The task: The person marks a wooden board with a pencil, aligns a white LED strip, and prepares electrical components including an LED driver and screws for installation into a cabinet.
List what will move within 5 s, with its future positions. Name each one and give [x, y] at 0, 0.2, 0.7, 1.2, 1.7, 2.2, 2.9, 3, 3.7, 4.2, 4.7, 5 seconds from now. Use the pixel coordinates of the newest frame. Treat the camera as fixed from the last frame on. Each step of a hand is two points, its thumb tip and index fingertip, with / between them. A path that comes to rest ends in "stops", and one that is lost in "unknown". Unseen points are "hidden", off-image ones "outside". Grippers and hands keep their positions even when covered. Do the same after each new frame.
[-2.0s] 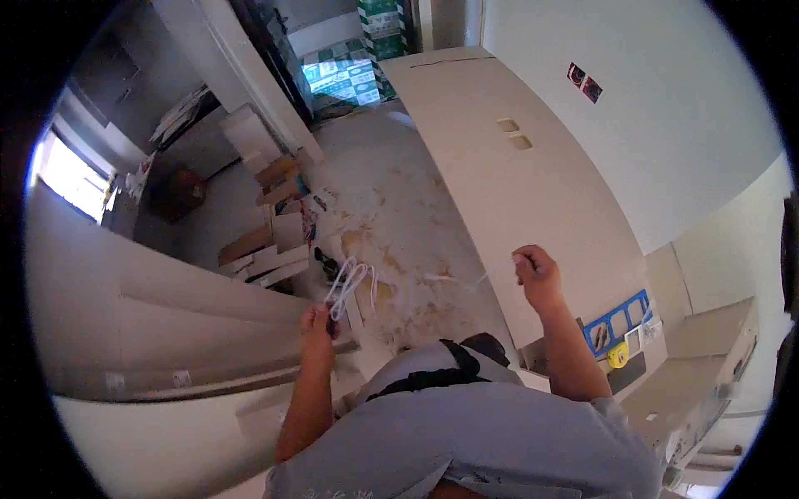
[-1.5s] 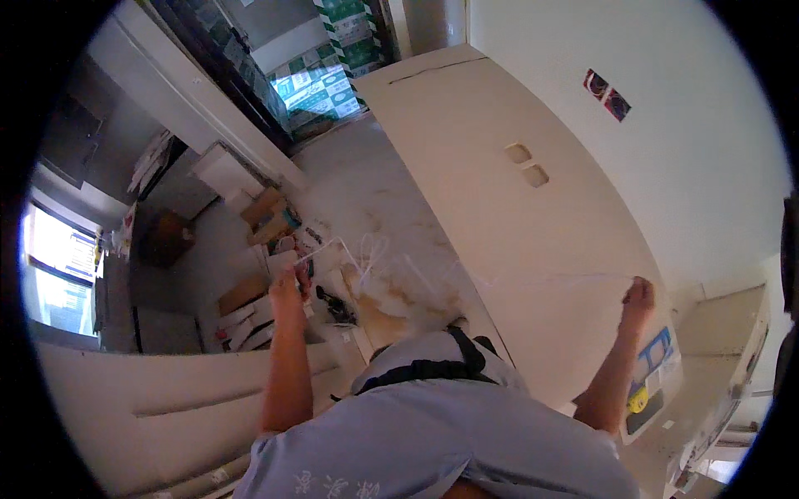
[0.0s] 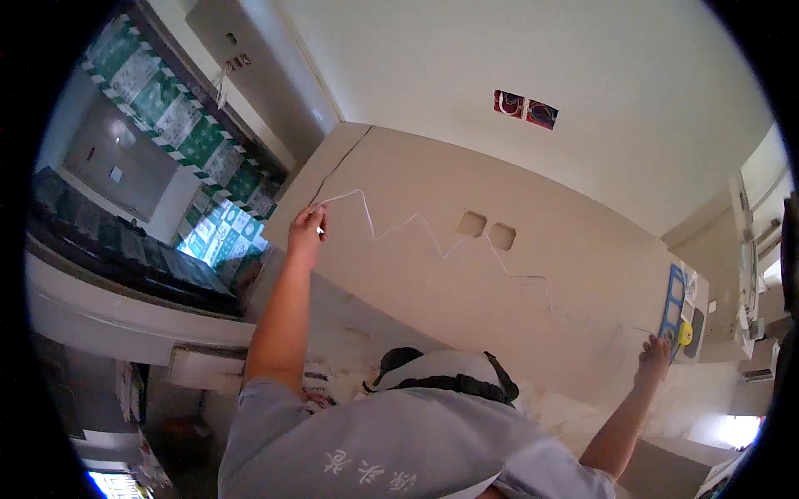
thin white cable: [481, 241] [483, 255] [458, 274] [441, 269] [481, 294] stops
left hand: [318, 208]/[322, 213] [343, 208]/[349, 207] [353, 216]/[356, 205] [352, 224]/[356, 229] [343, 228]/[341, 224] [326, 237]/[325, 231] [403, 332]/[408, 327] [394, 336]/[401, 332] [342, 382]/[353, 373] [357, 384]/[360, 378] [345, 385]/[341, 380] [337, 373]/[335, 371]
right hand: [662, 340]/[659, 337] [624, 331]/[624, 328] [557, 322]/[561, 314] [531, 328]/[543, 309] [546, 364]/[559, 352] [573, 379]/[584, 370] unknown

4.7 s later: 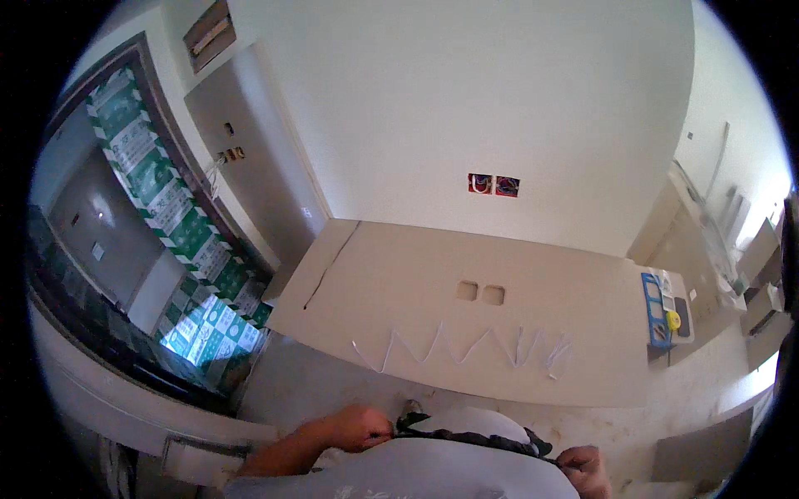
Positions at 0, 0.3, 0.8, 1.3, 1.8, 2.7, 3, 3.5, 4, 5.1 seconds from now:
small white plastic block: hidden hidden hidden hidden [392, 392] [269, 396] [265, 377] [271, 353] [301, 327] hidden
left hand: [385, 441]/[379, 438] [378, 428]/[375, 427] [446, 385]/[445, 388] [447, 368]/[450, 370] [393, 397]/[400, 391] [269, 392]/[274, 392] [263, 373]/[268, 376] [270, 350]/[273, 354] [299, 331]/[299, 332] [300, 339]/[301, 342]
right hand: [558, 472]/[554, 466] [564, 471]/[559, 468] [557, 477]/[553, 476] [555, 495]/[552, 489] [533, 432]/[532, 432] [340, 366]/[343, 365] [348, 345]/[350, 346] [330, 330]/[332, 331] [293, 349]/[298, 352] [314, 361]/[320, 362]

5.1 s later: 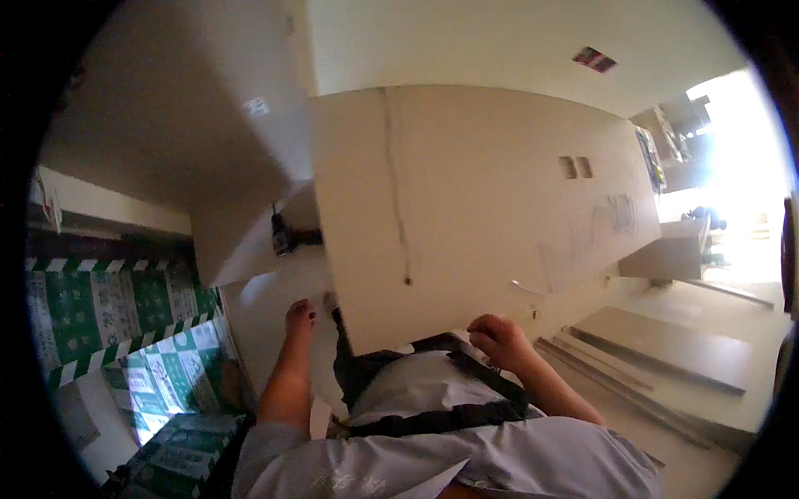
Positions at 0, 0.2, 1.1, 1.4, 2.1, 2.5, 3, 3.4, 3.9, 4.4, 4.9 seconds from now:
thin white cable: [578, 233] [578, 233] [567, 217] [580, 257] [576, 259] [587, 278] [568, 306] [517, 207] [550, 222] [455, 296] [540, 255]
left hand: [308, 304]/[310, 306] [316, 316]/[317, 317] [458, 342]/[454, 325] [480, 338]/[482, 325] [288, 344]/[289, 339] [207, 381]/[207, 376] [162, 419]/[162, 415] [130, 372]/[129, 365] [298, 321]/[288, 311] [289, 253]/[292, 257] [298, 184]/[294, 181]
right hand: [474, 336]/[473, 330] [519, 310]/[519, 301] [530, 296]/[529, 291] [526, 325]/[523, 317] [629, 263]/[629, 259] [685, 247]/[685, 243] [698, 244]/[697, 239] [709, 199]/[710, 193] [564, 211]/[568, 183] [477, 278]/[471, 269] [567, 266]/[569, 263]

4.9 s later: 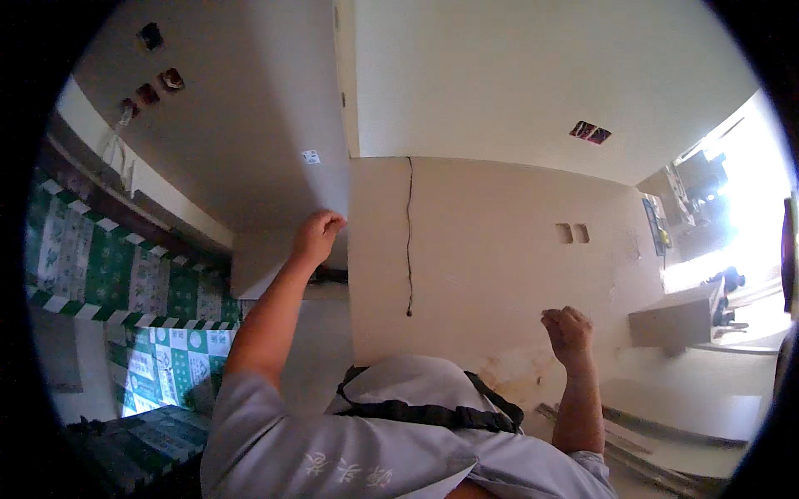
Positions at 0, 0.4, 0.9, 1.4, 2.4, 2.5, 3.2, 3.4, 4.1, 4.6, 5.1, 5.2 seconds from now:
thin white cable: [531, 312] [511, 284] [465, 305] [502, 316] [463, 201] [467, 195] [446, 203] [441, 203] [448, 210] [510, 232] [545, 256] [438, 170]
left hand: [342, 222]/[340, 220] [351, 281]/[350, 280] [366, 335]/[375, 336] [367, 353]/[372, 351] [386, 364]/[386, 364] [388, 363]/[390, 363] [389, 365]/[388, 361] [389, 362]/[392, 361] [385, 361]/[386, 358] [390, 368]/[391, 361] [375, 356]/[372, 350] [370, 355]/[368, 352]
right hand: [547, 318]/[548, 315] [524, 293]/[522, 295] [474, 311]/[475, 308] [468, 264]/[470, 263] [412, 147]/[419, 145] [423, 142]/[433, 138] [406, 149]/[415, 146] [412, 140]/[421, 141] [417, 156]/[426, 157] [456, 218]/[468, 204] [456, 199]/[459, 194] [442, 179]/[445, 176]

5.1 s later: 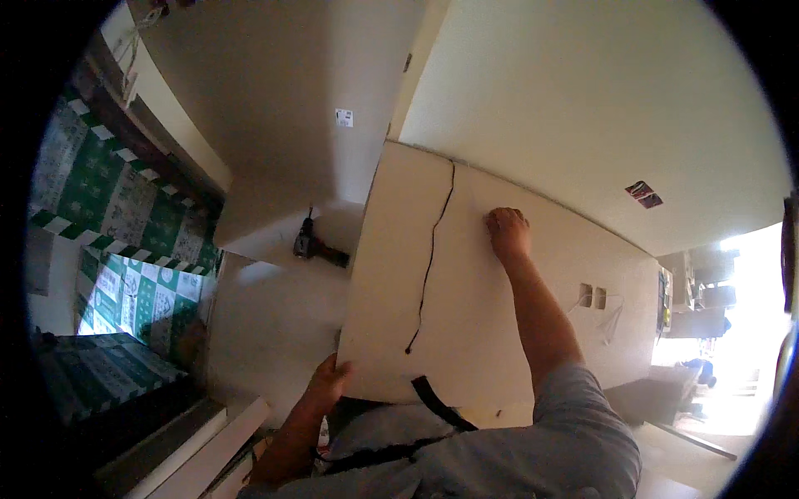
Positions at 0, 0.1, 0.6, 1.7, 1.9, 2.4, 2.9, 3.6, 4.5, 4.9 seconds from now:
thin white cable: [562, 306] [479, 179] [469, 148] [558, 276] [554, 262] [534, 131] hidden hidden [419, 249] [406, 272]
left hand: [352, 364]/[350, 355] [347, 362]/[345, 356] [345, 359]/[333, 347] [343, 356]/[338, 350] [344, 359]/[341, 349] [381, 345]/[388, 345] [389, 303]/[386, 300] [432, 243]/[429, 232] [413, 265]/[413, 259] [408, 282]/[408, 281]
right hand: [488, 216]/[492, 211] [480, 189]/[483, 186] [481, 152]/[482, 151] [496, 236]/[503, 214] [478, 213]/[487, 190] [498, 189]/[502, 174] [516, 199]/[522, 181] [539, 234]/[544, 215] [545, 241]/[549, 225] [538, 232]/[541, 218]

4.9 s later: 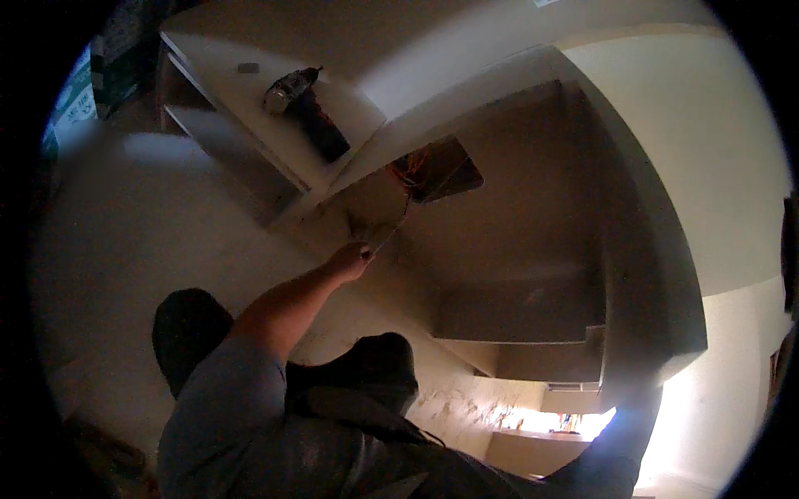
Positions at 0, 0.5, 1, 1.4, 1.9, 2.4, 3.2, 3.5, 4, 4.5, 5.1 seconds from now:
thin white cable: [387, 236] [355, 255] [612, 161] [612, 161] [626, 276] [675, 287] [744, 322] stops
large beige board with two cutouts: [649, 293] [649, 293] [649, 293] [649, 293] [649, 293] [649, 293] [649, 293] [649, 293] [658, 305] [701, 297] [745, 278]
left hand: [372, 257]/[369, 257] [349, 266]/[346, 266] [325, 292]/[316, 288] [298, 343]/[292, 335] [189, 428]/[187, 421] [284, 470]/[263, 454] [179, 424]/[166, 397] [159, 391]/[158, 370] [498, 305]/[466, 329] [728, 140]/[681, 172] unknown
right hand: [620, 221]/[617, 211] [619, 210]/[607, 200] [621, 214]/[622, 202] [608, 230]/[621, 206] [613, 323]/[616, 323] [606, 373]/[601, 370] outside/[390, 498] outside [578, 405]/[572, 390] [633, 387]/[623, 385] [703, 336]/[691, 335]

